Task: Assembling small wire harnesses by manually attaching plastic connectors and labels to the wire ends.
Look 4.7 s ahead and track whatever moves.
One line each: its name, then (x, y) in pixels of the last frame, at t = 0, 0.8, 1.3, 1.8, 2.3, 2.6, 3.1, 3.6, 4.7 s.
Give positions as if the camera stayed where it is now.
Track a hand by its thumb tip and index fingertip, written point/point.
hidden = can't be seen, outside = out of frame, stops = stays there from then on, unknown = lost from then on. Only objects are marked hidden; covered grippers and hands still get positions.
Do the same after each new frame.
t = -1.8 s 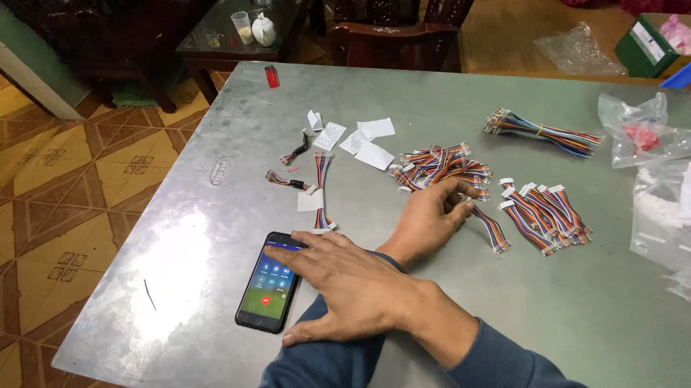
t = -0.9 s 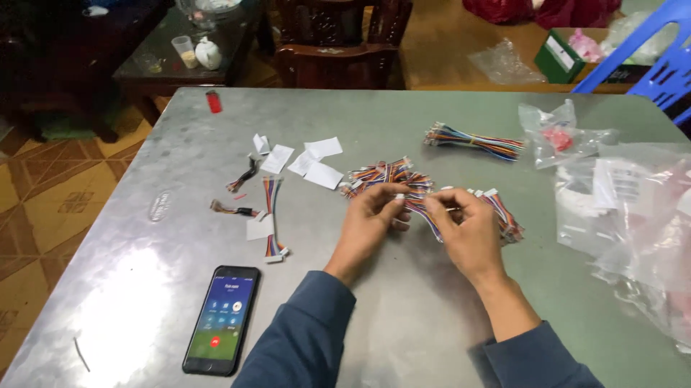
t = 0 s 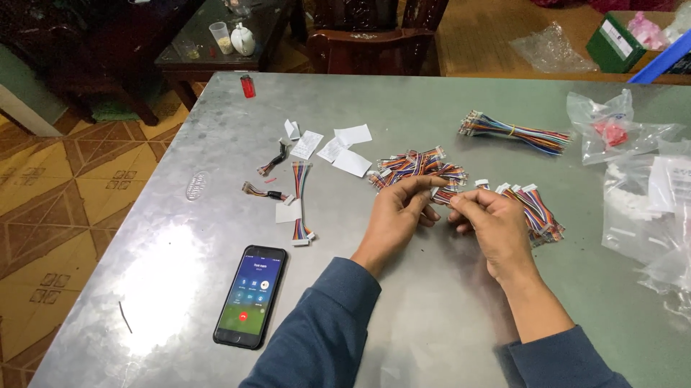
multicolored wire harness with white connector: (446, 197) (445, 196) (444, 198) (517, 199) (527, 201) stops
multicolored wire harness with white connector: hidden hidden hidden hidden (434, 189) (440, 182) (438, 178) (441, 177) (457, 176)
left hand: (429, 194)/(443, 181) (425, 191)/(438, 178) (427, 191)/(440, 177) (374, 167)/(377, 152) (361, 158)/(381, 167) (382, 162)/(396, 175) (418, 193)/(425, 175) (444, 201)/(442, 194) (440, 203)/(445, 205)
right hand: (453, 198)/(450, 201) (446, 198)/(445, 200) (440, 201)/(440, 204) (515, 195)/(523, 196) (446, 199)/(445, 193) (455, 196)/(453, 191) (445, 199)/(444, 183) (440, 186)/(440, 188) (444, 189)/(445, 191)

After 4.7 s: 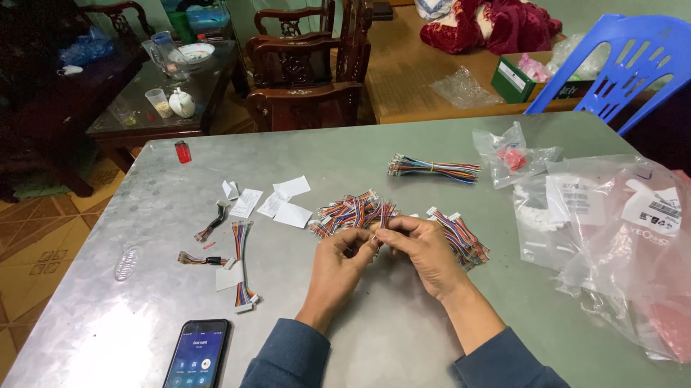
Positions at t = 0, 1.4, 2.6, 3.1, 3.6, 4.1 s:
multicolored wire harness with white connector: (384, 217) (389, 229) (397, 213) (390, 219) (380, 226) (386, 242)
left hand: (376, 244)/(380, 245) (379, 245)/(382, 251) (369, 253)/(369, 248) (363, 230)/(364, 223) stops
right hand: (373, 232)/(376, 233) (396, 210)/(398, 217) (393, 223)/(395, 222) (380, 229)/(382, 224) (373, 233)/(379, 228) (337, 234)/(344, 224)

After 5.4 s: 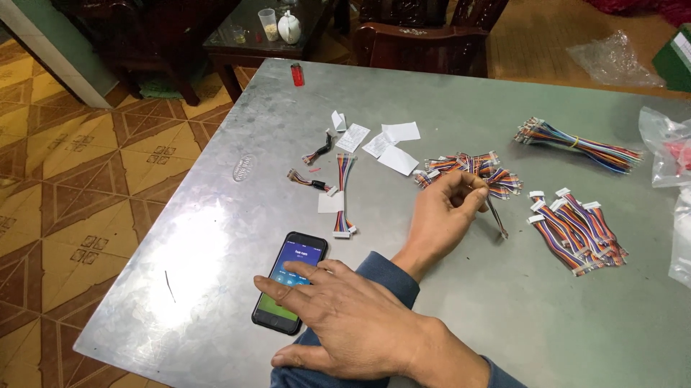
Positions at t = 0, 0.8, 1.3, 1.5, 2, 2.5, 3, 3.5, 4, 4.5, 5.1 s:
multicolored wire harness with white connector: (493, 213) (489, 212) (501, 213) (507, 197) (508, 197) (509, 192) (500, 195) stops
left hand: (483, 192)/(485, 191) (480, 194)/(481, 191) (480, 188)/(482, 186) (480, 183)/(482, 181) (483, 191)/(483, 190) (478, 188)/(478, 177) (481, 191)/(481, 180) (481, 190)/(483, 181) stops
right hand: (276, 360)/(255, 279) (479, 194)/(504, 160) (491, 195)/(513, 173) (531, 177)/(512, 185) (491, 201)/(494, 193) (498, 197)/(500, 196) (489, 207)/(493, 207) (491, 205)/(494, 204) (489, 205)/(495, 206) (490, 207)/(493, 206) (484, 210)/(488, 205)

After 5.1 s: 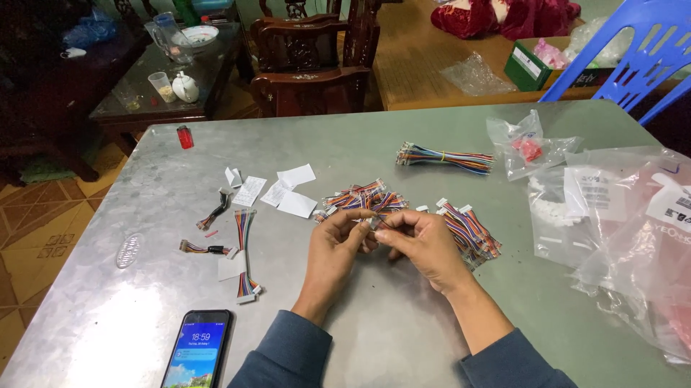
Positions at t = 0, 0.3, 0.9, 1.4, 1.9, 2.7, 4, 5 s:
right hand: (373, 236)/(377, 231) (375, 232)/(375, 229) (384, 228)/(386, 222) (386, 233)/(389, 226) (385, 232)/(389, 227) (379, 234)/(387, 228) (385, 231)/(393, 225) (378, 237)/(388, 235)

